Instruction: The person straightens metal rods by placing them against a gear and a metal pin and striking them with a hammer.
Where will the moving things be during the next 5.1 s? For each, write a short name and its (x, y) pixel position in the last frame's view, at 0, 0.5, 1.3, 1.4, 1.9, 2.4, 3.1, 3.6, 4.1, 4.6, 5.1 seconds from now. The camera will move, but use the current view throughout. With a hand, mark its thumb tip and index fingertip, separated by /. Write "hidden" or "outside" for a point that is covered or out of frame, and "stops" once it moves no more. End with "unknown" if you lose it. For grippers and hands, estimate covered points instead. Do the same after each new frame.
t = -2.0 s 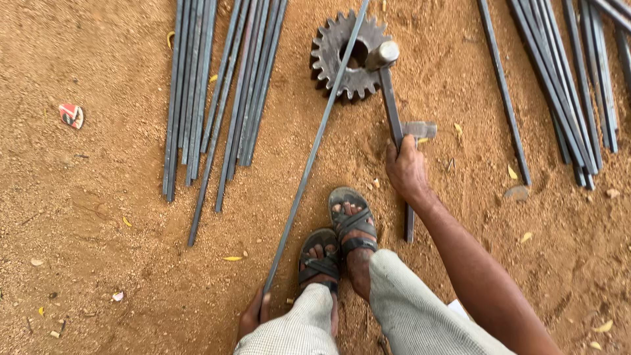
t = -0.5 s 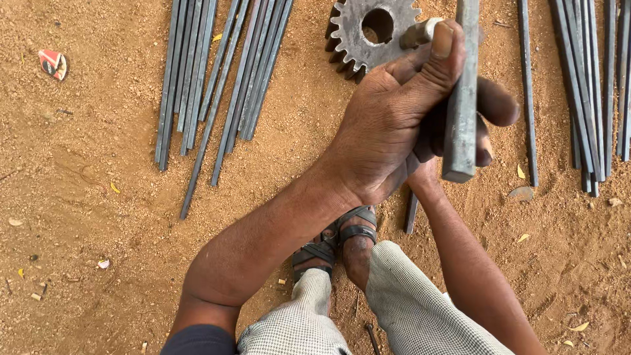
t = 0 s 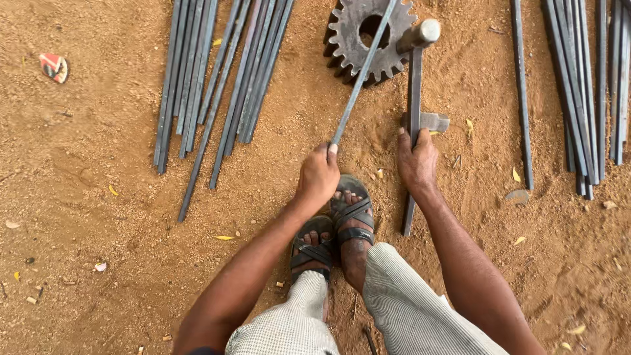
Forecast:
long square metal rod: (363, 73) (356, 78) (379, 85) (396, 83) (466, 71) (467, 76) (475, 78) (468, 76) (428, 91) (355, 93) (349, 109)
round-headed hammer with metal handle: (415, 81) (516, 54) (412, 88) (413, 89) hidden hidden hidden hidden hidden (414, 82) (517, 53)
left hand: (334, 151)/(335, 153) (326, 142)/(335, 163) (365, 133)/(372, 142) (384, 99)/(393, 132) (446, 3)/(477, 37) (445, 14)/(479, 32) (456, 13)/(489, 24) (450, 7)/(500, 6) (423, 34)/(455, 54) (319, 182)/(320, 187) (309, 202)/(318, 220)
right hand: (404, 130)/(408, 140) (437, 108)/(439, 110) (402, 137)/(406, 143) (400, 136)/(408, 140) (390, 141)/(402, 136) (392, 145)/(406, 137) (391, 150)/(406, 137) (390, 153)/(407, 136) (392, 154)/(413, 138) (405, 133)/(409, 143) (443, 101)/(443, 104)

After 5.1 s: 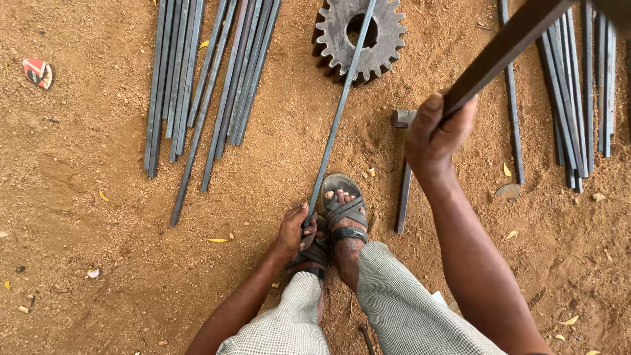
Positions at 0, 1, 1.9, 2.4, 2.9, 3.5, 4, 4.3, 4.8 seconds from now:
long square metal rod: (340, 108) (387, 91) (440, 83) (348, 84) (307, 116) (301, 157) (304, 156) (295, 158) (319, 130)
round-headed hammer with metal handle: (503, 49) (397, 88) (392, 45) (395, 86) (393, 82) (406, 45) (413, 44) (387, 69) (392, 87)
left hand: (303, 202)/(313, 219) (382, 132)/(393, 128) (417, 44)/(450, 82) (328, 115)/(345, 127) (242, 270)/(246, 278) (270, 199)/(274, 208) (261, 223)/(266, 233) (244, 262)/(250, 273) (263, 238)/(275, 256)
right hand: (432, 99)/(432, 102) (383, 134)/(392, 136) (375, 140)/(382, 123) (388, 133)/(393, 140) (388, 130)/(392, 139) (393, 99)/(395, 107) (400, 98)/(401, 106) (388, 119)/(389, 127) (388, 131)/(392, 138)

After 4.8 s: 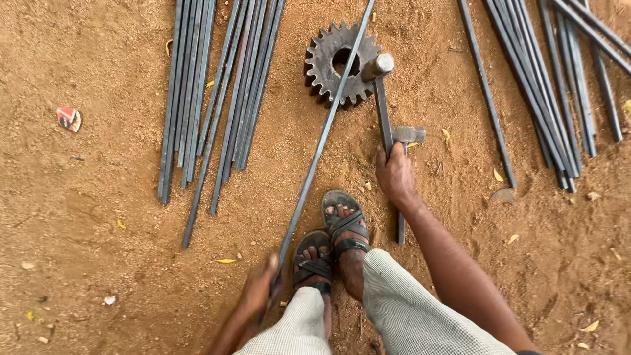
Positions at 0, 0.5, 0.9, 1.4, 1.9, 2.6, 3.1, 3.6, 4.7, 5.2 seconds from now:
long square metal rod: (318, 153) (373, 131) (396, 141) (390, 141) (397, 142) (401, 142) (378, 144) (299, 163) hidden (194, 110)
round-headed hammer with metal handle: (383, 108) (389, 106) (383, 100) (383, 95) (384, 98) (383, 98) (385, 90) (381, 105) (377, 108) (373, 110)
left hand: (271, 259)/(283, 278) (358, 173)/(392, 167) (369, 139)/(415, 117) (357, 131)/(402, 106) (370, 139)/(394, 168) (376, 129)/(415, 155) (354, 139)/(390, 130) (271, 270)/(265, 273) unknown
right hand: (383, 149)/(387, 155) (382, 153)/(390, 162) (420, 169)/(411, 170) (413, 169)/(406, 169) (412, 165)/(407, 163) (415, 158)/(412, 154) (391, 155)/(396, 153) (382, 149)/(389, 156) (379, 150)/(382, 157) (374, 150)/(376, 157)

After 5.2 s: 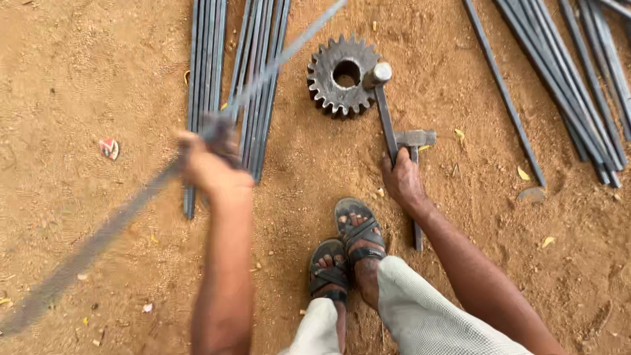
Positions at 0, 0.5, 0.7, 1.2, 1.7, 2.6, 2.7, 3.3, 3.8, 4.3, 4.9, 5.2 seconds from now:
long square metal rod: (207, 133) (313, 142) (315, 137) (303, 162) (300, 164) (298, 170) (300, 170) (341, 127) (384, 118) (422, 107) (430, 104) (424, 105)
round-headed hammer with metal handle: (385, 115) (385, 114) (384, 114) (391, 84) (383, 65) (378, 60) (388, 67) (403, 118) (408, 123) (418, 137) stops
left hand: (183, 134)/(207, 128) (285, 182)/(288, 188) (288, 186)/(279, 183) (262, 258)/(263, 277) (259, 261)/(261, 271) (261, 268)/(259, 268) (262, 266)/(260, 269) (333, 151)/(340, 159) (375, 92)/(393, 89) (396, 38)/(430, 35) (399, 37)/(435, 39) (396, 29)/(434, 37)
right hand: (388, 155)/(392, 162) (389, 153)/(393, 162) (387, 154)/(392, 164) (398, 132)/(403, 141) (393, 96)/(397, 105) (393, 98)/(397, 108) (400, 107)/(402, 116) (409, 154)/(415, 160) (413, 155)/(418, 159) (415, 153)/(425, 157) stops

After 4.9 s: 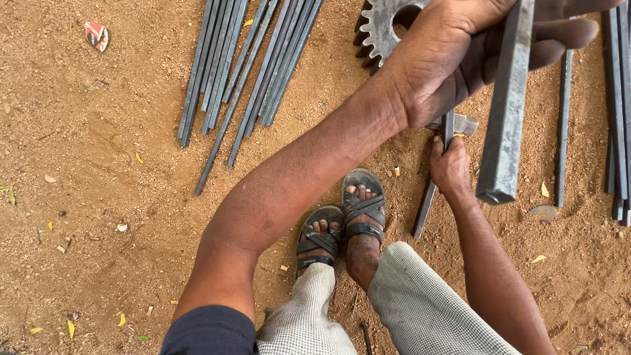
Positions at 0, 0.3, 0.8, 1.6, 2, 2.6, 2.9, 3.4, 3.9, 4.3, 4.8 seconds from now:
long square metal rod: (511, 89) (502, 88) (374, 85) (364, 97) (397, 102) (495, 90) (498, 94) (498, 99) (349, 103) (368, 77) (360, 88)
round-headed hammer with metal handle: (450, 123) (451, 120) (465, 86) (450, 47) (441, 71) (443, 111) (445, 106) (445, 104) (442, 68) (442, 49) (439, 44)
left hand: outside/(558, 3) outside (367, 101)/(370, 114) (345, 115)/(344, 141) (406, 75)/(408, 92) outside/(513, 20) outside/(498, 31) (486, 5)/(485, 36) (380, 49)/(381, 71) (327, 130)/(326, 146) (325, 132)/(325, 147)
right hand: (439, 139)/(443, 148) (441, 138)/(446, 149) (445, 131)/(445, 143) (428, 106)/(433, 116) (427, 120)/(430, 128) (429, 117)/(438, 129) (433, 120)/(436, 130) (433, 120)/(437, 130) (426, 118)/(430, 128) (432, 90)/(435, 102) (429, 84)/(434, 94)

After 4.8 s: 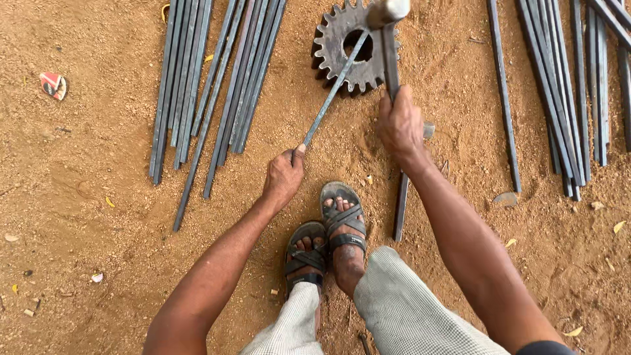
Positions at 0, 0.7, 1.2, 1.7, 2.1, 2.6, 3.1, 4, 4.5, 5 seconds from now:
long square metal rod: (325, 106) (419, 155) (454, 148) (336, 137) (317, 145) (293, 174) (289, 177) (287, 182) (327, 151) (444, 153)
round-headed hammer with metal handle: (390, 59) (406, 122) (414, 181) (405, 84) (397, 82) (428, 50) (390, 91) (392, 77) (397, 85) (404, 107)
left hand: (299, 151)/(300, 166) (415, 34)/(435, 51) (438, 11)/(458, 39) (371, 64)/(371, 74) (281, 197)/(284, 203) (265, 216)/(261, 243) (262, 215)/(259, 242) (262, 216)/(259, 243) (348, 102)/(351, 117) (428, 21)/(444, 37)
right hand: (387, 96)/(394, 104) (390, 116)/(398, 115) (396, 115)/(404, 116) (398, 112)/(405, 117) (392, 114)/(397, 118) (408, 81)/(412, 90) (388, 112)/(395, 114) (387, 111)/(394, 119) (392, 113)/(396, 120) (391, 109)/(401, 114)

